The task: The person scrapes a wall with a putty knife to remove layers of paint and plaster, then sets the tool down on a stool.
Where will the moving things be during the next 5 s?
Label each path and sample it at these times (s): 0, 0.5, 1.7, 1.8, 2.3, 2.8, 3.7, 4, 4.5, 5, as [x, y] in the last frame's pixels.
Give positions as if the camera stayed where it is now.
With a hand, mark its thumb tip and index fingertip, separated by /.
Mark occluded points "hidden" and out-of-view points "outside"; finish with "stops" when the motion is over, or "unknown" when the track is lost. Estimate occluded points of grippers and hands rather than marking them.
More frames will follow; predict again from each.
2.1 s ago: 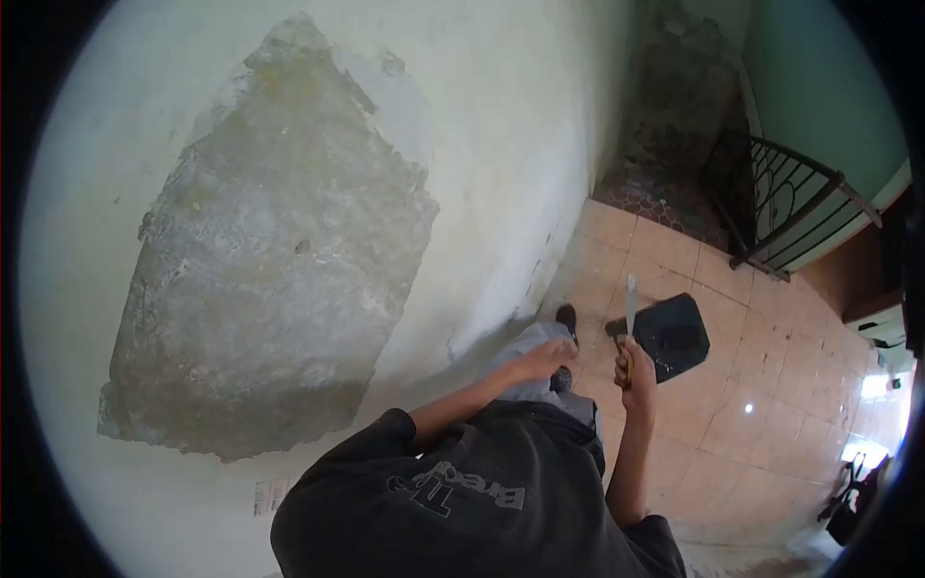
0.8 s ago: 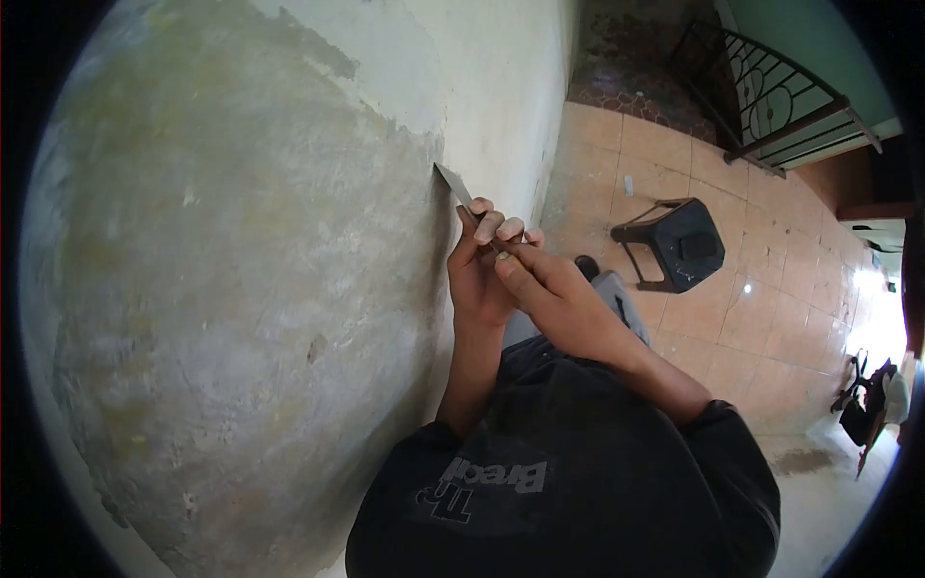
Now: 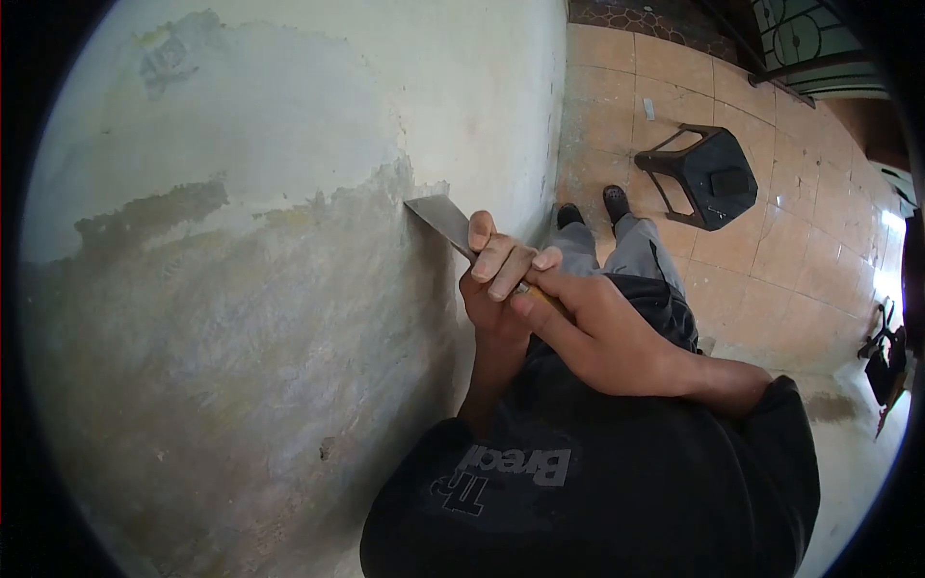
metal putty knife with yellow handle: [474, 251] [475, 233] [470, 249] [464, 233] [469, 255] [454, 216] [486, 245] [488, 240] [486, 234] [473, 229]
left hand: [478, 249]/[467, 242] [485, 238]/[469, 230] [475, 257]/[465, 247] [474, 245]/[463, 239] [476, 255]/[465, 247] [452, 224]/[445, 229] [483, 229]/[486, 235] [492, 240]/[491, 244] [494, 238]/[484, 236] [476, 228]/[468, 225]
right hand: [531, 295]/[531, 304] [534, 297]/[531, 304] [524, 298]/[521, 294] [518, 302]/[515, 295] [523, 306]/[521, 302] [496, 292]/[491, 282] [540, 299]/[538, 299] [538, 295]/[538, 295] [530, 283]/[537, 286] [524, 290]/[522, 289]

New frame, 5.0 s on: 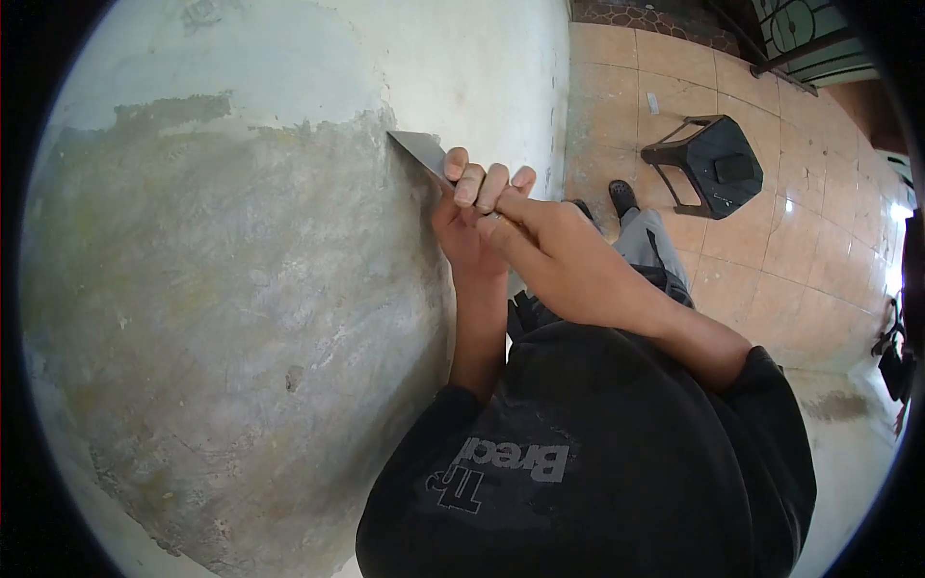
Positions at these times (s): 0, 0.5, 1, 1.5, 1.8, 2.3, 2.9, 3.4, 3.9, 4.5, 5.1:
metal putty knife with yellow handle: [451, 175] [445, 177] [450, 187] [448, 164] [457, 184] [454, 185] [453, 189] [457, 195] [450, 209] [441, 189] [441, 182]
left hand: [456, 178]/[447, 172] [449, 173]/[439, 174] [458, 177]/[453, 187] [440, 157]/[437, 164] [452, 177]/[449, 184] [462, 187]/[450, 191] [464, 187]/[452, 195] [474, 200]/[467, 213] [462, 217]/[449, 215] [446, 183]/[434, 187] [448, 171]/[436, 180]
right hand: [498, 227]/[501, 234] [486, 220]/[495, 226] [497, 233]/[504, 236] [481, 212]/[490, 214] [493, 226]/[500, 233] [491, 236]/[493, 236] [488, 247]/[497, 243] [523, 271]/[518, 233] [500, 261]/[506, 246] [485, 260]/[480, 231] [489, 241]/[485, 220]

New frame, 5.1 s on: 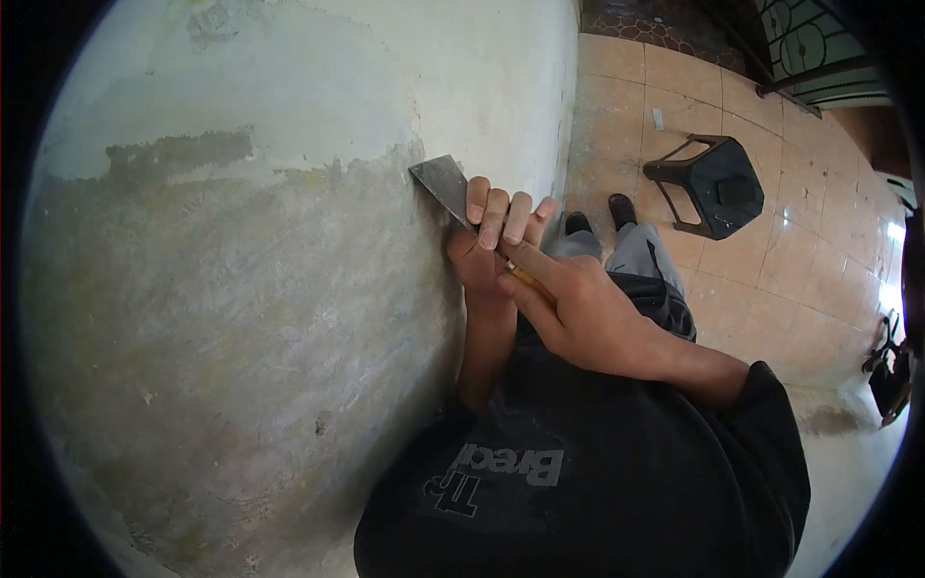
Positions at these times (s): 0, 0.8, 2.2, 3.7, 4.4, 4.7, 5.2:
metal putty knife with yellow handle: [474, 221] [470, 210] [477, 233] [486, 235] [493, 231] [490, 224] [482, 228]
left hand: [482, 210]/[470, 219] [480, 200]/[462, 205] [484, 231]/[473, 247] [494, 234]/[485, 245] [500, 222]/[494, 237] [491, 212]/[485, 227] [495, 228]/[480, 238]
right hand: [520, 285]/[516, 262] [512, 280]/[506, 253] [534, 318]/[529, 280] [535, 298]/[518, 252] [543, 306]/[532, 255] [532, 296]/[521, 249] [529, 296]/[519, 250]

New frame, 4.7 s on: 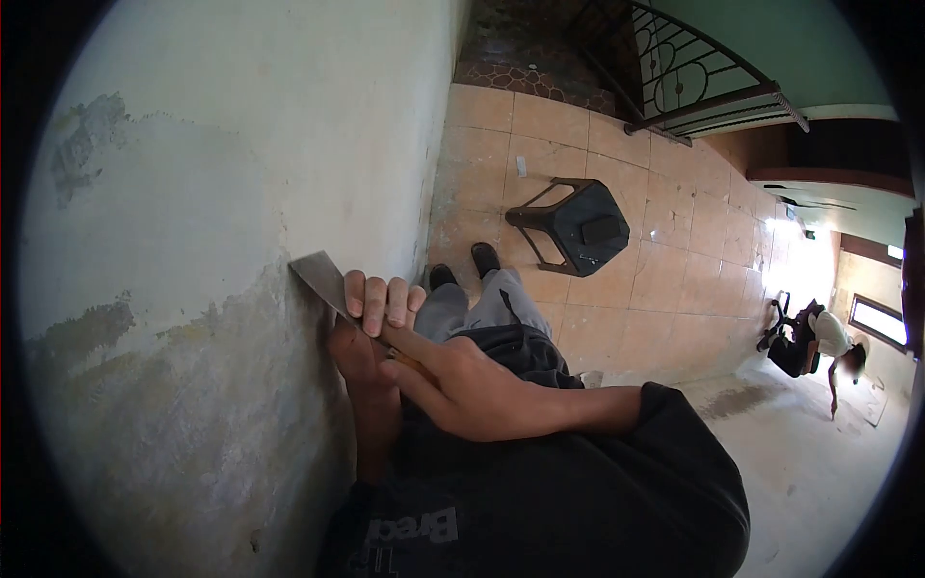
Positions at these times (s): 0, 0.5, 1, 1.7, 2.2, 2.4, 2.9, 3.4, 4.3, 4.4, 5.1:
metal putty knife with yellow handle: [353, 311] [346, 315] [344, 308] [341, 306] [348, 305] [350, 309] [345, 292] [356, 316] [347, 291] [355, 281] [347, 307]
left hand: [353, 300]/[349, 314] [357, 315]/[345, 324] [357, 307]/[347, 317] [345, 292]/[341, 308] [348, 293]/[349, 307] [357, 292]/[349, 305] [348, 281]/[342, 292] [358, 304]/[356, 320] [361, 280]/[350, 293] [367, 276]/[353, 286] [356, 308]/[348, 316]
right hand: [395, 372]/[381, 329] [393, 372]/[380, 331] [388, 367]/[373, 328] [386, 364]/[371, 330] [389, 359]/[380, 337] [393, 361]/[384, 332] [379, 353]/[375, 327] [399, 374]/[388, 348] [391, 346]/[379, 313] [396, 340]/[388, 307] [389, 367]/[376, 330]

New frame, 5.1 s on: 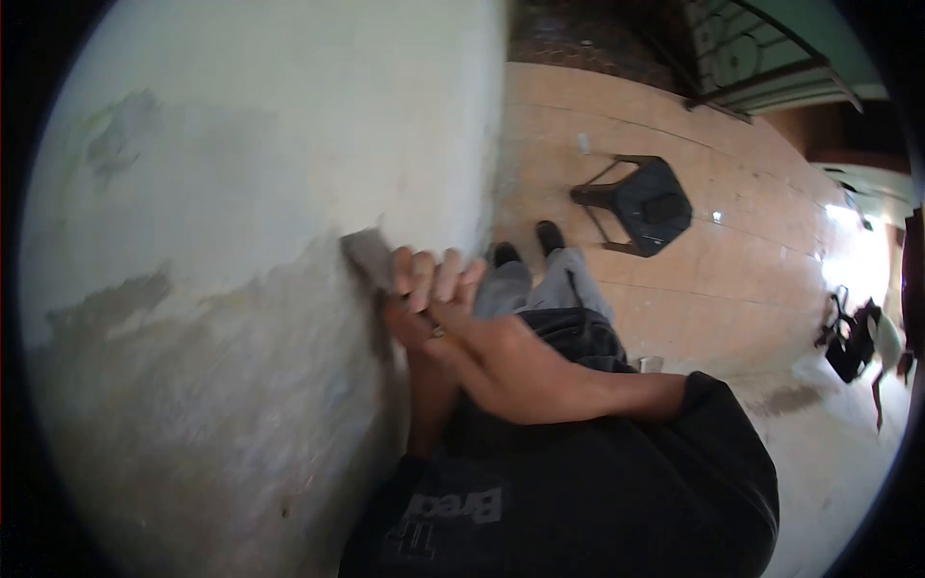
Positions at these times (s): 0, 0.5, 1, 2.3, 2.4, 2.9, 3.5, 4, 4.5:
metal putty knife with yellow handle: [396, 286] [399, 296] [399, 264] [400, 281] [393, 292] [389, 285] [405, 283] [399, 254] [400, 270]
left hand: [406, 288]/[398, 295] [401, 278]/[397, 298] [409, 253]/[397, 267] [411, 276]/[399, 287] [402, 284]/[394, 295] [401, 274]/[389, 282] [413, 270]/[402, 283] [406, 242]/[393, 254] [408, 256]/[399, 270]
right hand: [438, 349]/[427, 310] [439, 355]/[428, 323] [436, 315]/[429, 286] [439, 337]/[428, 300] [436, 346]/[424, 312] [430, 334]/[423, 300] [443, 335]/[435, 305] [432, 320]/[427, 293] [437, 333]/[427, 296]

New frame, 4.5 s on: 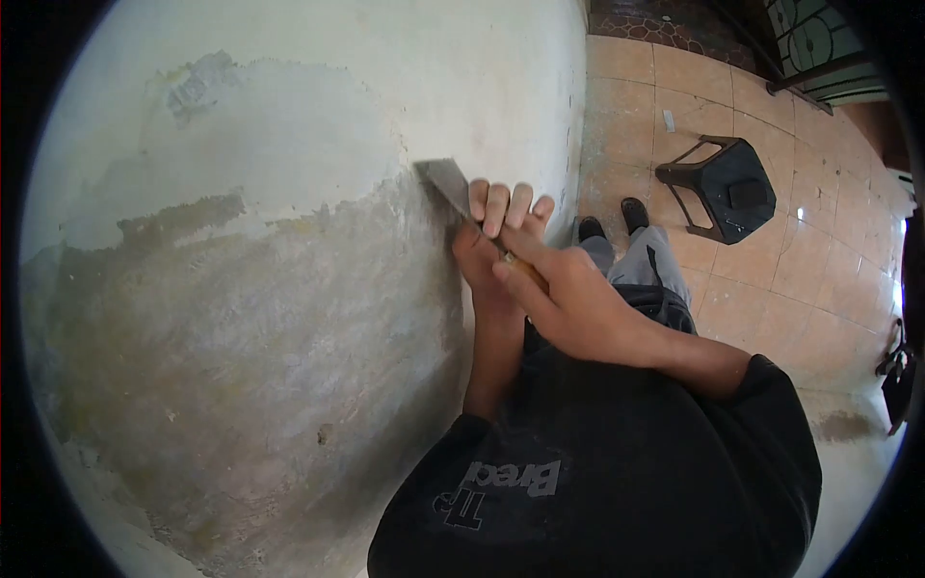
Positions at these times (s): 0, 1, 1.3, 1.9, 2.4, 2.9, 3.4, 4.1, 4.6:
metal putty knife with yellow handle: [476, 218] [482, 224] [480, 221] [484, 192] [481, 252] [464, 240] [465, 232] [452, 213] [470, 252]
left hand: [484, 206]/[474, 219] [487, 217]/[479, 228] [487, 215]/[476, 224] [490, 192]/[480, 202] [491, 241]/[478, 250] [470, 233]/[460, 241] [481, 228]/[464, 232] [459, 201]/[447, 210] [480, 242]/[469, 256]
right hand: [508, 284]/[501, 248] [512, 277]/[504, 245] [509, 268]/[505, 239] [509, 253]/[503, 223] [519, 309]/[514, 280] [497, 302]/[490, 269] [500, 282]/[495, 251] [486, 287]/[481, 259] [514, 296]/[513, 275]

